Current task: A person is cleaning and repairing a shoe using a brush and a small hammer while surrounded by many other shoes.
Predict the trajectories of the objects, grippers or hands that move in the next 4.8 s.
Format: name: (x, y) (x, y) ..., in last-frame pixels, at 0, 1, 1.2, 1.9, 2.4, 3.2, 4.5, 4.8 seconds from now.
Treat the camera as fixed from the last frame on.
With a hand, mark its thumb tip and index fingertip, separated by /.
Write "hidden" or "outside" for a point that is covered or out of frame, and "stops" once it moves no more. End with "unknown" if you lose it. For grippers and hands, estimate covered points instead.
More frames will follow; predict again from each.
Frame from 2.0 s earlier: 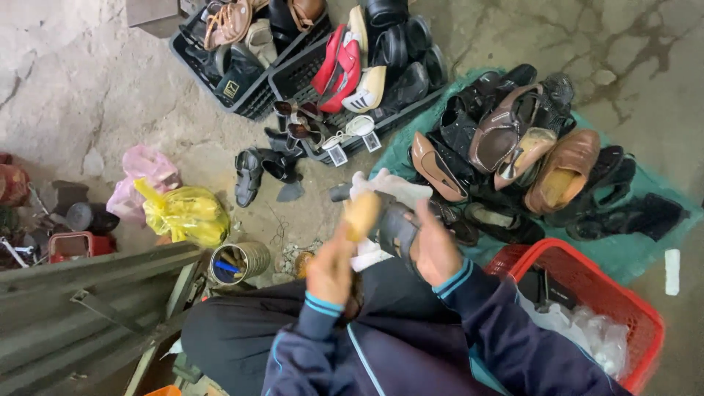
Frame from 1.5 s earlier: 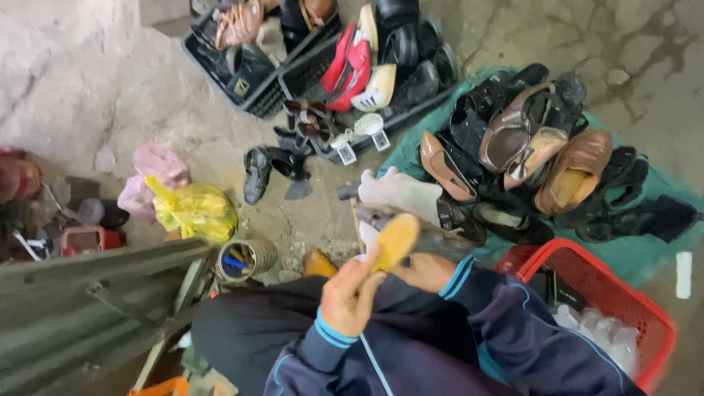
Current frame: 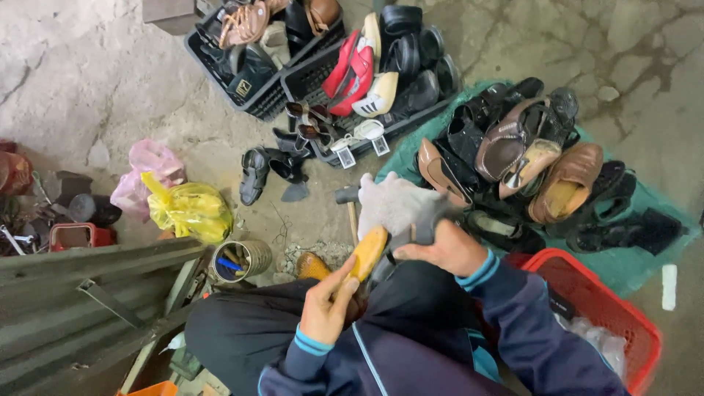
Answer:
yellow wooden shoe brush: (367, 255) (365, 247) (384, 221) (371, 218) (347, 202) (363, 208) (347, 221) (356, 246)
black strapped sandal: (412, 233) (403, 241) (409, 256) (405, 257) (408, 245) (416, 249) (413, 218) (421, 213)
left hand: (353, 282)/(353, 258) (354, 280)/(350, 256) (370, 252)/(365, 230) (360, 249)/(359, 225) (346, 229)/(335, 210) (359, 242)/(348, 218) (343, 248)/(336, 228) (353, 275)/(344, 252)
right hand: (397, 254)/(408, 235) (391, 224)/(392, 203) (393, 244)/(390, 204) (384, 240)/(376, 199) (407, 231)/(404, 198) (385, 216)/(373, 202) (377, 242)/(373, 241) (376, 247)/(382, 237)

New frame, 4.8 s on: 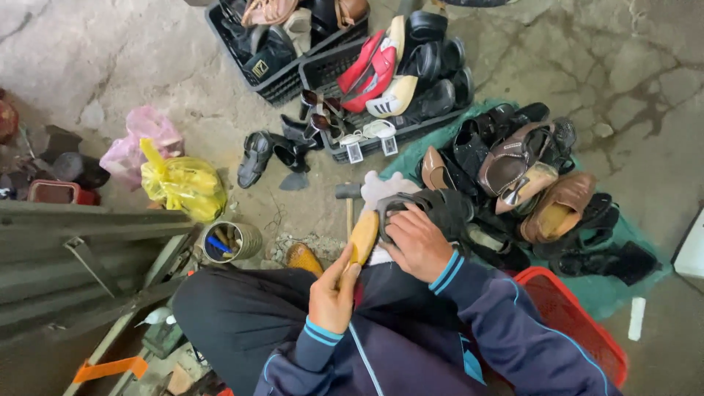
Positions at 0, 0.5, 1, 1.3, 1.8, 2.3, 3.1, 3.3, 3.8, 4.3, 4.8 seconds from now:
yellow wooden shoe brush: (363, 239) (364, 238) (374, 234) (382, 267) (399, 262) (377, 249) (388, 271) (369, 255) (368, 230) (389, 200) (389, 205)
black strapped sandal: (429, 215) (404, 208) (409, 214) (413, 210) (413, 210) (413, 219) (410, 216) (408, 219) (406, 217) (413, 225) (413, 222)
left hand: (356, 266)/(350, 244) (353, 268)/(350, 245) (362, 263)/(359, 238) (366, 295)/(365, 265) (381, 290)/(381, 260) (365, 277)/(362, 253) (369, 299)/(370, 272) (354, 285)/(352, 258) (358, 255)/(356, 234) (371, 223)/(376, 203) (376, 232)/(381, 210)
right hand: (381, 242)/(388, 234) (379, 257)/(379, 245) (406, 232)/(396, 218) (424, 219)/(402, 215) (438, 216)/(446, 257) (422, 235)/(414, 230) (418, 235)/(410, 231) (414, 236)/(409, 240) (405, 262)/(408, 248) stops

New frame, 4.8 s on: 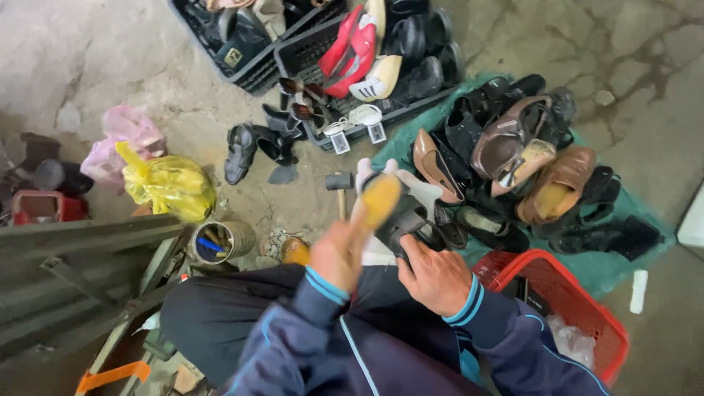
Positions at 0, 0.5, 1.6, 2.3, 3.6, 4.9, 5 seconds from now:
yellow wooden shoe brush: (376, 204) (352, 212) (350, 235) (381, 278) (383, 264) (376, 238) (399, 235)
black strapped sandal: (403, 220) (393, 232) (428, 213) (432, 193) (401, 204) (394, 197) (426, 178)
left hand: (365, 233)/(368, 210) (346, 240)/(339, 216) (343, 276)/(329, 240) (374, 317)/(360, 272) (373, 307)/(367, 278) (378, 262)/(370, 231) (383, 295)/(379, 262)
right hand: (401, 260)/(403, 250) (429, 234)/(423, 220) (473, 182)/(398, 174) (486, 177)/(412, 148) (439, 179)/(394, 165) (430, 159)/(372, 171) (467, 148)/(400, 153)

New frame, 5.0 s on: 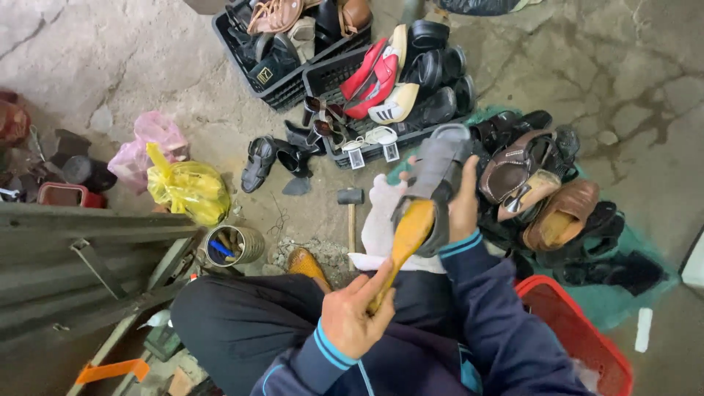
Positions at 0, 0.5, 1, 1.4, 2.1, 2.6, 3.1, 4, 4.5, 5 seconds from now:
yellow wooden shoe brush: (408, 236) (394, 234) (400, 211) (411, 229) (382, 229) (346, 235) (380, 250) (389, 237) (362, 253) (376, 237)
black strapped sandal: (435, 185) (405, 194) (404, 196) (429, 186) (399, 191) (435, 172) (438, 175) (421, 173) (423, 179) (403, 186)
left hand: (390, 294)/(388, 260) (391, 278)/(387, 248) (393, 241)/(395, 220) (394, 279)/(396, 251) (370, 267)/(371, 237) (326, 283)/(331, 254) (358, 285)/(362, 258) (373, 273)/(376, 246) (343, 293)/(349, 265) (351, 268)/(363, 249)
right hand: (474, 158)/(412, 161) (440, 160)/(381, 174) (437, 169)/(375, 170) (437, 162)/(383, 164) (438, 160)/(378, 167) (480, 154)/(434, 147) (479, 160)/(432, 149) (457, 163)/(421, 147) (463, 162)/(424, 148) (420, 159)/(414, 141)

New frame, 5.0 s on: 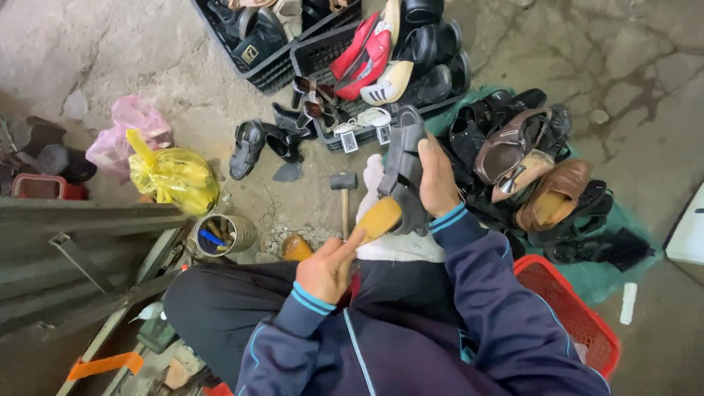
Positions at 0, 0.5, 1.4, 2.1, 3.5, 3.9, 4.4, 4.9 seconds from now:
yellow wooden shoe brush: (376, 221) (345, 225) (386, 225) (378, 223) (285, 242) (269, 242) (300, 247) (282, 272)
black strapped sandal: (404, 168) (405, 164) (397, 188) (391, 184) (374, 166) (313, 228) (324, 243) (296, 260)
white cloth: (396, 233) (396, 233) (396, 233) (396, 233) (396, 233) (396, 233) (380, 232) (386, 235)
left hand: (351, 253)/(363, 233) (320, 262)/(330, 238) (373, 258)/(378, 229) (370, 258)/(365, 236) (267, 294)/(273, 271) (303, 270)/(293, 278) (325, 273)/(312, 286) (312, 295)/(309, 299)
right hand: (422, 140)/(416, 121) (426, 131)/(420, 122) (436, 152)/(378, 157) (429, 155)/(367, 164) (395, 138)/(403, 120) (327, 194)/(336, 175) (342, 270)/(341, 228) (370, 246)/(367, 240)

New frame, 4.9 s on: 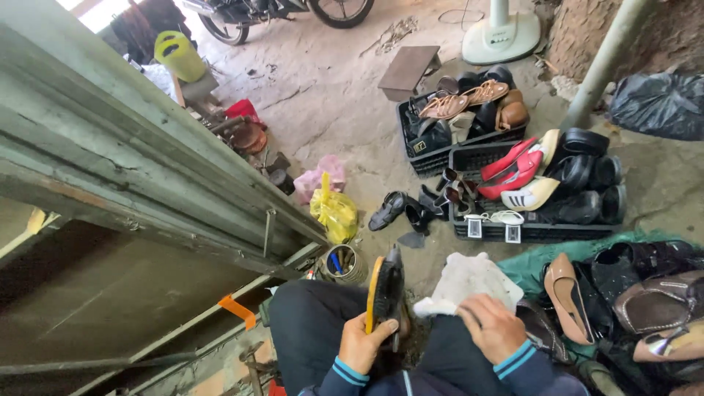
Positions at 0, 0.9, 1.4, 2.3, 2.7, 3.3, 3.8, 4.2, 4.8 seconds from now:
yellow wooden shoe brush: (381, 291) (458, 279) (463, 254) (472, 286) (440, 267) (442, 271) (476, 275) (438, 261) (471, 284)
black strapped sandal: (395, 288) (471, 286) (492, 250) (459, 269) (476, 271) (497, 280) (476, 272) (474, 268) (494, 276)
white cloth: (473, 286) (421, 242) stops
left hand: (395, 322)/(391, 325) (465, 321)/(466, 311) (472, 287)/(467, 300) (449, 308)/(454, 288) (430, 285)/(430, 272) (432, 287)/(432, 274) (453, 294)/(459, 280) (427, 284)/(425, 265) (451, 303)/(450, 295)
right hand: (460, 311)/(460, 307) (537, 306)/(496, 299) (509, 286)/(498, 265) (496, 260)/(494, 257) (503, 258)/(504, 254) (538, 270)/(537, 261) (530, 253)/(509, 252) (497, 254)/(494, 249) (522, 291)/(527, 277)

